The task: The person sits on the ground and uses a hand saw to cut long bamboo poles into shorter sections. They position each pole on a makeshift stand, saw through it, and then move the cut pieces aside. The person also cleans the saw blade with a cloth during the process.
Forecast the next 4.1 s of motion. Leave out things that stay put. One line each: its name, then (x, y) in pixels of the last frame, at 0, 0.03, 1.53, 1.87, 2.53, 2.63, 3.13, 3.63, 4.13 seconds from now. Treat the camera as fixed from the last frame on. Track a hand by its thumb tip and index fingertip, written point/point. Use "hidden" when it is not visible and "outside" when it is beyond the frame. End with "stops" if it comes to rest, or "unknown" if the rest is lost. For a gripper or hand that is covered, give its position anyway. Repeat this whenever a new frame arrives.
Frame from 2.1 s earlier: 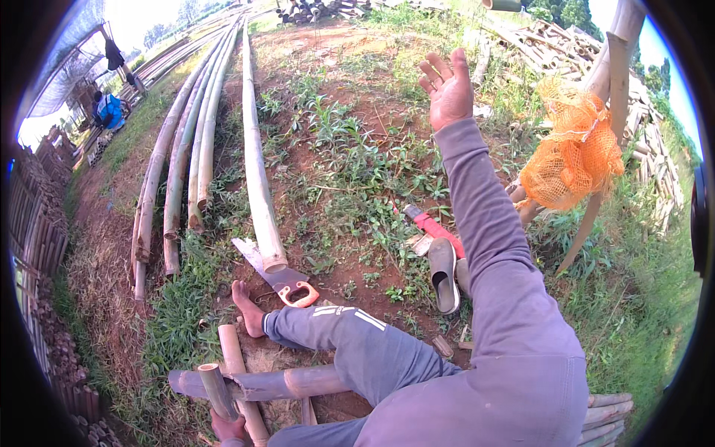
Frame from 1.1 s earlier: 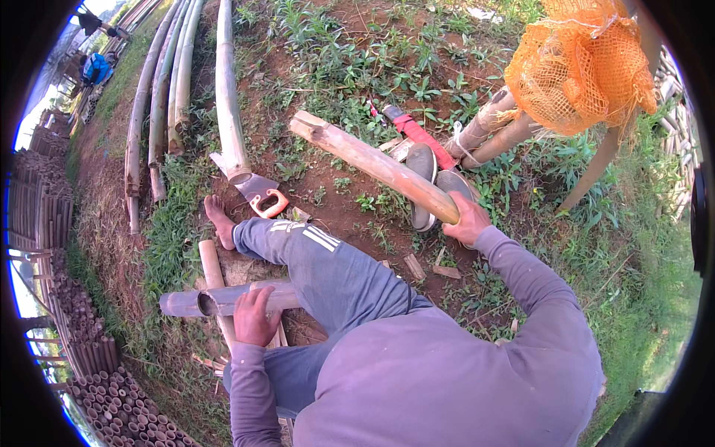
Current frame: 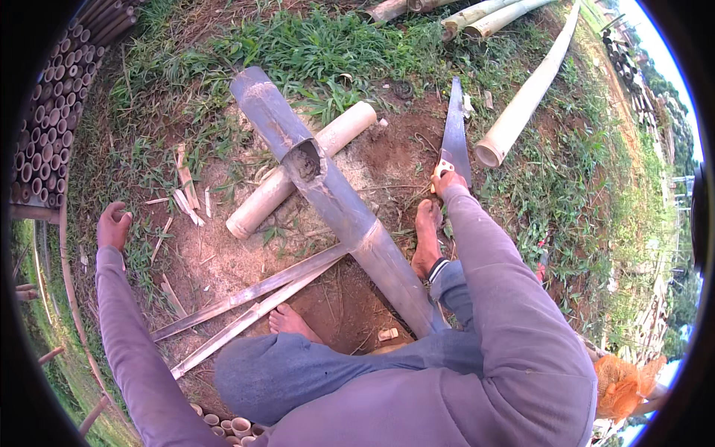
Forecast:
hand saw with orange handle: (455, 145) (451, 144) outside outside hidden hidden hidden hidden outside
left hand: (123, 218)/(118, 207) (115, 224)/(110, 213) outside outside/(144, 13) unknown
right hand: (426, 178)/(441, 178) (422, 182)/(438, 182) (538, 13)/(538, 22) outside unknown

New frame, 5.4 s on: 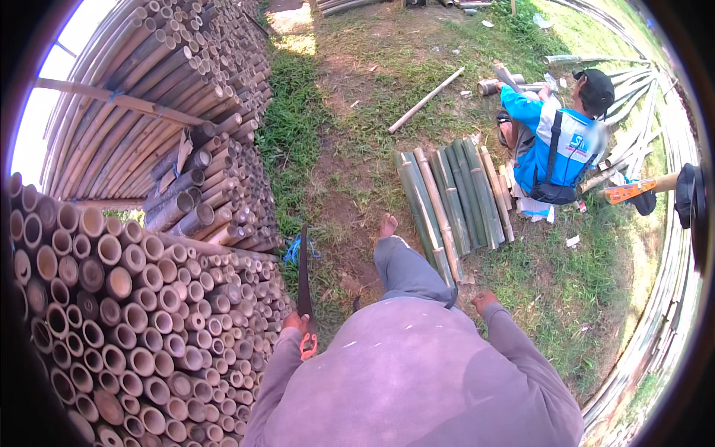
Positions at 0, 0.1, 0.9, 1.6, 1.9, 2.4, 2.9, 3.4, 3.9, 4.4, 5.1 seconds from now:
hand saw with orange handle: (304, 296) (296, 242) (310, 64) outside outside outside outside outside outside outside outside
left hand: (316, 323)/(307, 326) (299, 265)/(293, 269) (299, 76)/(293, 82) outside outside outside outside outside outside outside outside
right hand: (474, 306)/(479, 302) (472, 273)/(478, 270) (424, 110)/(433, 117) (451, 11)/(456, 17) (459, 16)/(461, 20) (480, 15)/(480, 19) (568, 18)/(569, 21) (579, 10)/(579, 12) unknown

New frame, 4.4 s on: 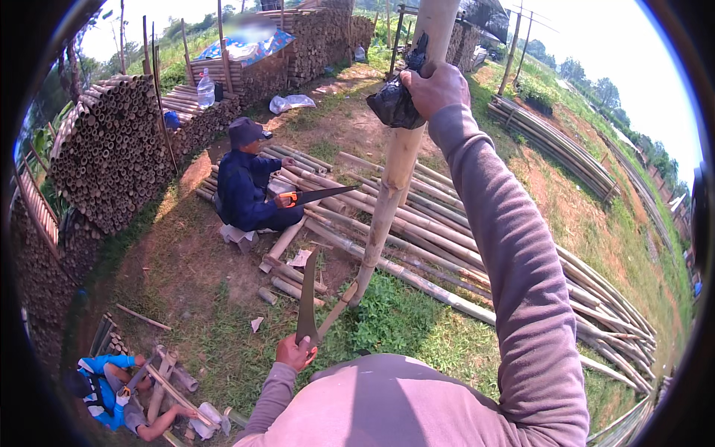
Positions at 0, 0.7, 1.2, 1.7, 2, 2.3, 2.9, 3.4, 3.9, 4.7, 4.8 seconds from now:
hand saw with orange handle: (306, 307) (293, 264) (359, 275) (361, 275) (368, 285) (373, 284) (377, 286) (387, 289) (391, 293) (391, 295) (399, 293)
small black plastic bag: (397, 101) (404, 207) (384, 271) (376, 307) (397, 270) (393, 273) (397, 282) (395, 274) (384, 251) (388, 250) (398, 193)
left hand: (307, 339)/(308, 339) (312, 281)/(318, 279) (367, 297)/(371, 288) (375, 314)/(376, 294) (378, 315)/(377, 295) (381, 319)/(382, 301) (386, 317)/(387, 299) (393, 325)/(388, 301) (390, 332)/(388, 308) (388, 352)/(387, 324) (392, 353)/(391, 327)
right hand: (403, 73)/(418, 76) (422, 182)/(416, 173) (393, 260)/(394, 256) (391, 305)/(361, 285) (394, 280)/(395, 272) (390, 276)/(390, 263) (401, 280)/(397, 268) (399, 270)/(385, 255) (395, 247)/(384, 233) (396, 223)/(385, 214) (409, 177)/(399, 166)

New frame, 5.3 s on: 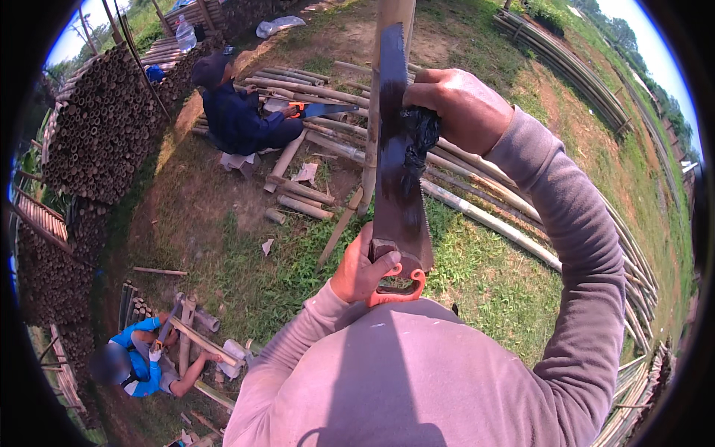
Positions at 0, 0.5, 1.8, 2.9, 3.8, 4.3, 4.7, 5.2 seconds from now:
hand saw with orange handle: (397, 179) (399, 176) (412, 174) (423, 180) (408, 178) (404, 182) (404, 198) (414, 198)
small black plastic bag: (419, 132) (441, 123) (439, 192) (457, 47) (409, 241) (423, 204) (437, 263) (442, 219)
left hand: (398, 254)/(394, 224) (397, 251)/(396, 223) (406, 249)/(407, 225) (411, 248)/(413, 222) (413, 254)/(406, 217) (409, 258)/(405, 232) (405, 259)/(403, 238) (409, 264)/(409, 239)
right hand: (422, 109)/(407, 98) (446, 114)/(429, 101) (453, 171)/(437, 163) (469, 39)/(461, 34) (419, 222)/(406, 211) (428, 200)/(418, 187) (443, 251)/(432, 238) (449, 214)/(443, 203)

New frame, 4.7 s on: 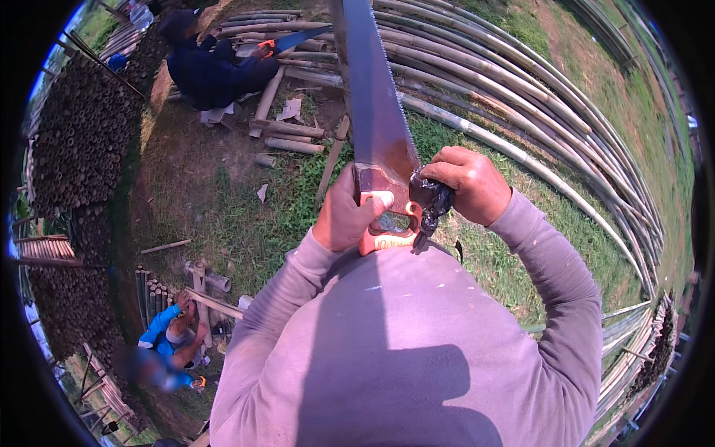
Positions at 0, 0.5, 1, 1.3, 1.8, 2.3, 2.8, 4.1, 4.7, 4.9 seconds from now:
hand saw with orange handle: (381, 123) (394, 121) (401, 117) (414, 127) (403, 113) (402, 126) (427, 124) (418, 201) (412, 228) (401, 211)
small black plastic bag: (431, 199) (432, 145) (427, 117) (437, 84) (423, 175) (445, 206) (535, 200) (402, 161) (415, 197) (428, 199)
left hand: (390, 197)/(387, 171) (397, 203)/(395, 172) (403, 200)/(401, 172) (405, 198)/(402, 168) (400, 195)/(399, 165) (398, 194)/(398, 166) (390, 182)/(392, 144) (366, 199)/(367, 192) (357, 214)/(366, 219) (355, 213)/(365, 219)
right hand: (438, 183)/(422, 169) (441, 138)/(430, 124) (441, 114)/(428, 103) (445, 84)/(434, 72) (435, 161)/(424, 148) (450, 201)/(444, 191) (523, 197)/(523, 187) (416, 151)/(399, 139) (423, 178)/(408, 170) (436, 189)/(427, 180)

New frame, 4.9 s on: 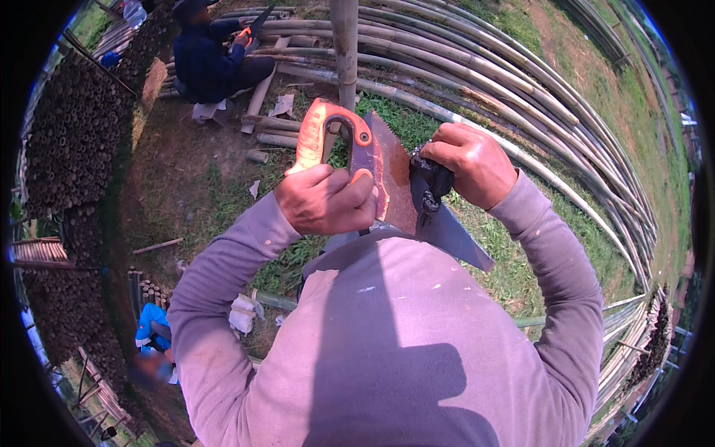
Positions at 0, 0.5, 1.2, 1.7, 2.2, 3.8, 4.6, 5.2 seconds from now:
hand saw with orange handle: (402, 192) (399, 168) (449, 153) (454, 154) (452, 143) (446, 152) (471, 145) (459, 150)
small black plastic bag: (429, 181) (418, 201) (482, 163) (488, 166) (525, 148) (467, 159) (444, 166) (487, 145)
left hand: (355, 195)/(366, 200) (353, 180)/(370, 182) (402, 192)/(417, 179) (376, 160)/(362, 144) (388, 191)/(405, 168) (408, 200)/(422, 182) (401, 205)/(416, 186) (392, 204)/(406, 186)
right hand: (437, 171)/(427, 162) (427, 199)/(425, 186) (472, 162)/(473, 152) (481, 163)/(476, 149) (516, 147)/(519, 131) (479, 145)/(476, 134) (453, 167)/(451, 158) (491, 156)/(492, 148)

